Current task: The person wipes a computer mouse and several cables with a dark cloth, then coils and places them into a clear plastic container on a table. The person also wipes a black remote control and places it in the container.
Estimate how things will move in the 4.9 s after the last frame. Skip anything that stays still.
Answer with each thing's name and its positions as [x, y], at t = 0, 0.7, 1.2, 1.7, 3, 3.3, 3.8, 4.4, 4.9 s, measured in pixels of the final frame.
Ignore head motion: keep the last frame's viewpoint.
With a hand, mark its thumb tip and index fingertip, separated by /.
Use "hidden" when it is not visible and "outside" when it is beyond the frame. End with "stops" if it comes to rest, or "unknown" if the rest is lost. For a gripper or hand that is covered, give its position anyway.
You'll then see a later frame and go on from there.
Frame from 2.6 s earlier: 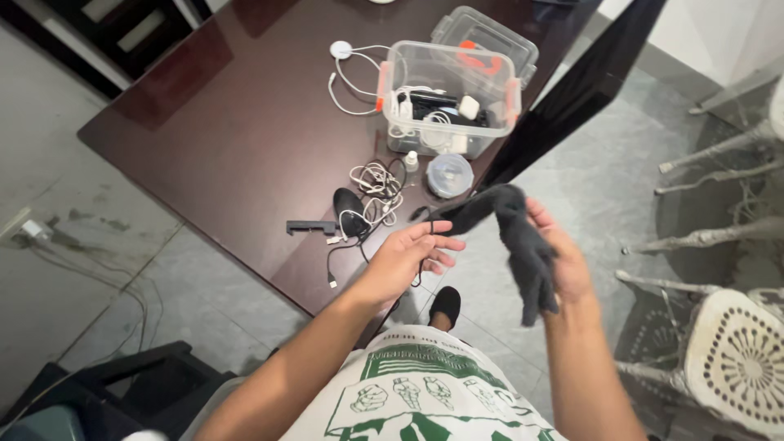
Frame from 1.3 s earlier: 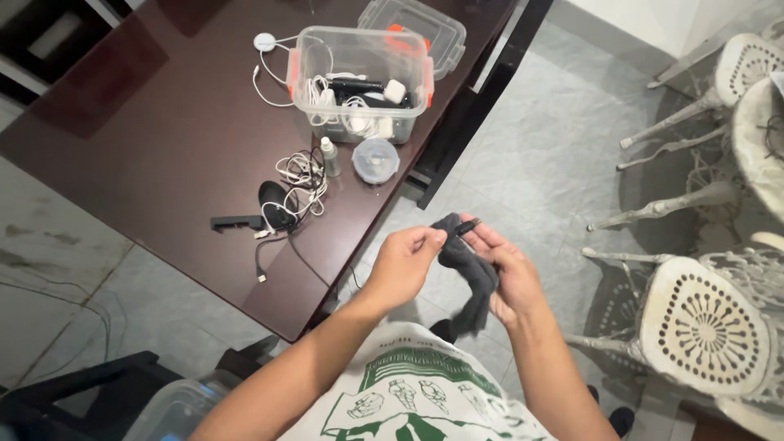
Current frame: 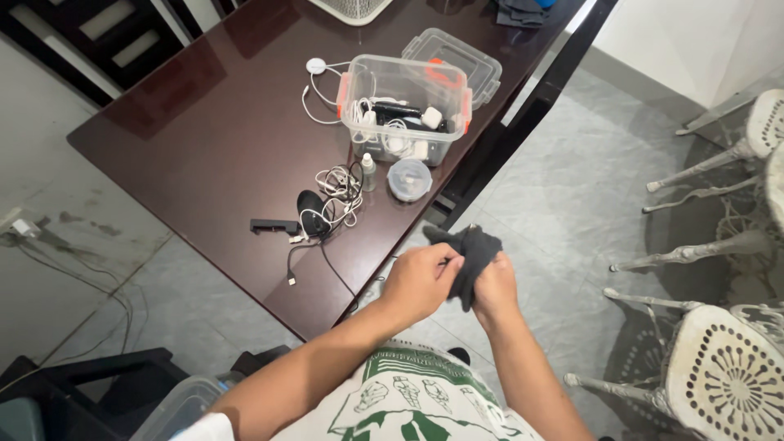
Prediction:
dark gray cloth: [472, 255] [463, 249] [467, 260] [450, 251] [444, 270] [450, 272] [485, 284] [495, 284] [481, 286]
left hand: [461, 262]/[455, 261] [455, 244]/[456, 224] [460, 247]/[465, 231] [441, 235]/[445, 216] [434, 230]/[447, 231] [415, 205]/[431, 207] [470, 257]/[475, 237] [447, 215]/[444, 213] [476, 240]/[483, 243]
right hand: [472, 245]/[463, 244] [461, 245]/[451, 238] [467, 241]/[455, 249] [448, 238]/[440, 238] [449, 248]/[436, 256] [453, 251]/[439, 263] [487, 256]/[477, 278] [510, 264]/[497, 272] [493, 257]/[476, 266]

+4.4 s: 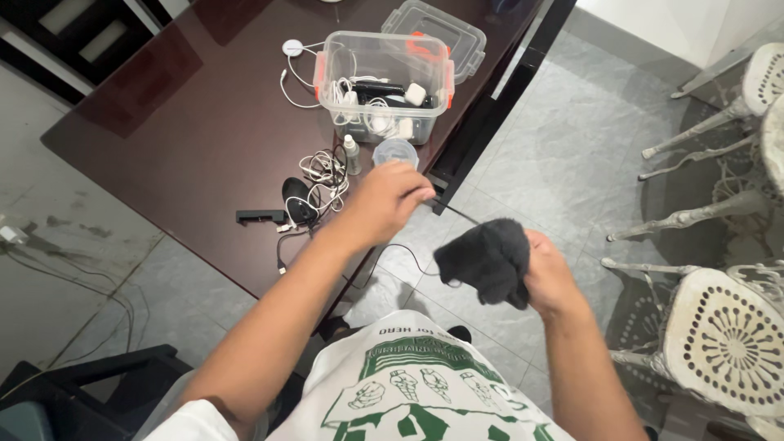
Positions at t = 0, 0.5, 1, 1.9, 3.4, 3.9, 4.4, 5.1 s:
dark gray cloth: [488, 258] [474, 262] [470, 265] [450, 275] [451, 248] [445, 253] [446, 252] [411, 239]
left hand: [434, 191]/[431, 188] [467, 215]/[475, 218] [462, 212]/[479, 222] [444, 185]/[453, 202] [454, 202]/[462, 207] [451, 198]/[462, 214] [444, 187]/[458, 196] [397, 123]/[411, 140]
right hand: [503, 237]/[490, 246] [485, 232]/[468, 242] [479, 240]/[464, 253] [454, 255]/[438, 267] [462, 229]/[444, 238] [455, 225]/[441, 238] [456, 229]/[439, 245] [419, 217]/[404, 231]

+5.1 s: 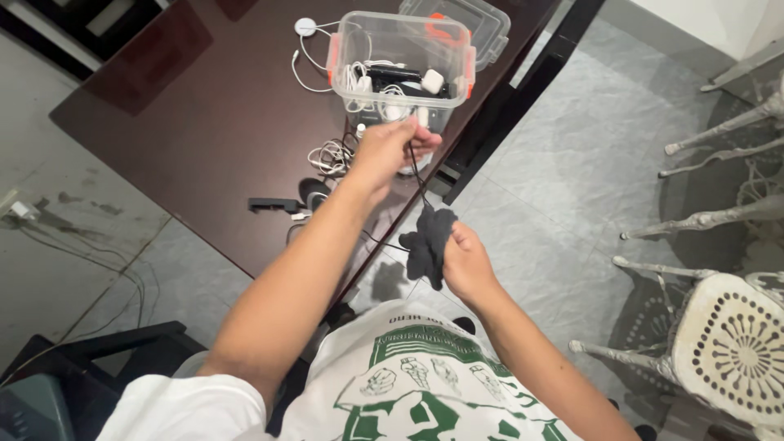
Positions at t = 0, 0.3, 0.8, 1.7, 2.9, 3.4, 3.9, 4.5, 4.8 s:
dark gray cloth: [428, 244] [411, 200] [410, 149] [494, 148] [537, 245] [558, 277] [577, 276] [534, 264] [516, 255]
black wired computer mouse: [316, 195] [316, 195] [316, 200] [317, 210] [494, 256] hidden hidden [561, 313] [553, 320]
left hand: [418, 122]/[432, 139] [384, 167]/[405, 171] [337, 184]/[340, 185] [339, 173]/[341, 179] [537, 121]/[547, 129] [578, 224]/[588, 238] [593, 235]/[597, 241] [547, 166]/[560, 172] [508, 174]/[518, 174]
right hand: [437, 221]/[421, 235] [423, 177]/[409, 182] [431, 116]/[418, 121] [529, 114]/[513, 110] [551, 226]/[530, 235] [579, 258]/[561, 261] [601, 255]/[581, 265] [553, 247]/[536, 249] [529, 236]/[510, 245]

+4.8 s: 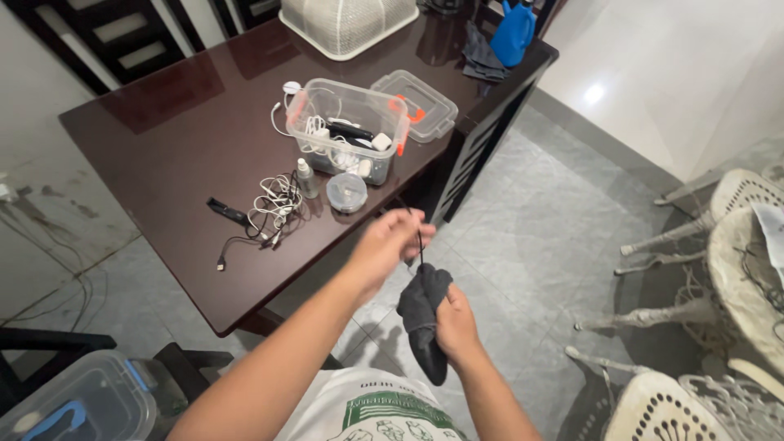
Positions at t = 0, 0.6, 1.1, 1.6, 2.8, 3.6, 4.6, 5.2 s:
dark gray cloth: [423, 301] [444, 263] [439, 265] [393, 293] [353, 274] [253, 161] stops
black wired computer mouse: [431, 361] [391, 290] [366, 280] hidden [285, 278] [220, 276] hidden hidden
left hand: [411, 220]/[422, 222] [353, 234]/[370, 248] [336, 224]/[350, 232] [352, 224]/[364, 229] [281, 219]/[294, 229] [261, 221]/[273, 242] [356, 276]/[343, 298] [370, 237]/[393, 245]
right hand: [433, 282]/[417, 290] [447, 246]/[429, 241] [420, 281]/[422, 266] [386, 278]/[383, 268] [324, 237]/[312, 230] [266, 196]/[270, 221] [384, 270]/[389, 271] [347, 300]/[347, 304]

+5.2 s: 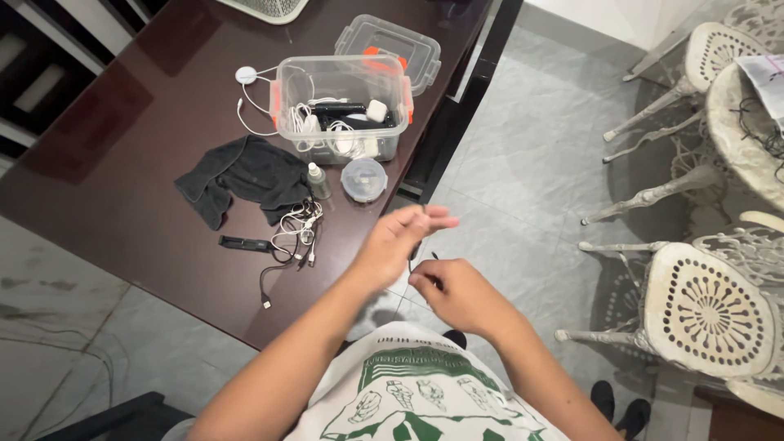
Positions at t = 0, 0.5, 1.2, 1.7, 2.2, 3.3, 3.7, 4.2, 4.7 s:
black wired computer mouse: hidden [424, 296] [420, 280] [417, 266] [427, 266] [418, 275] [419, 285] [419, 297] hidden
left hand: [425, 215]/[446, 215] [449, 244]/[446, 270] [410, 225]/[414, 235] [414, 217]/[425, 227] [415, 234]/[424, 253] [413, 213]/[420, 237] [417, 218]/[429, 238] [442, 241]/[444, 269] [437, 237]/[442, 221]
right hand: [418, 283]/[416, 286] [464, 258]/[459, 251] [527, 212]/[525, 204] [533, 166]/[532, 156] [521, 173]/[521, 173] [458, 226]/[453, 233] [416, 284]/[410, 275] [472, 241]/[469, 244] [422, 283]/[423, 289]

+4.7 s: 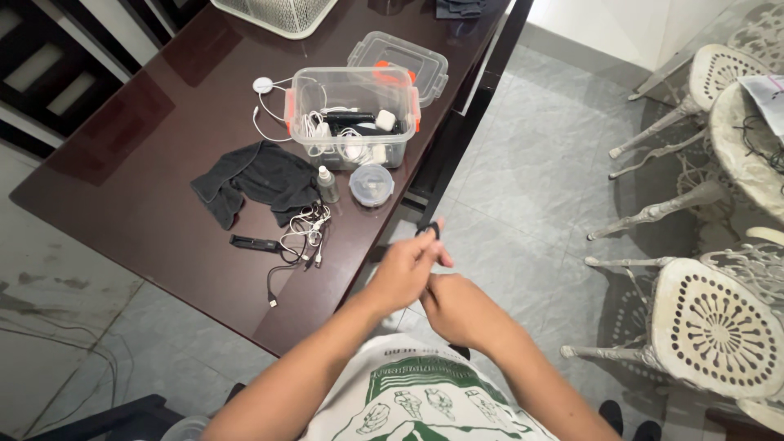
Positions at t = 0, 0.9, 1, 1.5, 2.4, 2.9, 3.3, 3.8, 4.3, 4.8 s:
black wired computer mouse: hidden hidden hidden [415, 302] [438, 296] hidden hidden hidden hidden hidden
left hand: [439, 245]/[444, 229] [431, 238]/[442, 230] [443, 247]/[443, 257] [421, 231]/[448, 248] [428, 235]/[455, 241] [445, 262]/[450, 285] [418, 222]/[441, 228] [442, 253]/[449, 285] [428, 231]/[429, 264] [427, 223]/[436, 246]
right hand: [423, 289]/[424, 295] [429, 283]/[430, 284] [435, 291]/[435, 291] [477, 247]/[470, 250] [460, 256]/[454, 262] [462, 266]/[460, 264] [445, 255]/[442, 265] [463, 266]/[461, 270] [454, 249]/[445, 246] [440, 255]/[433, 251]

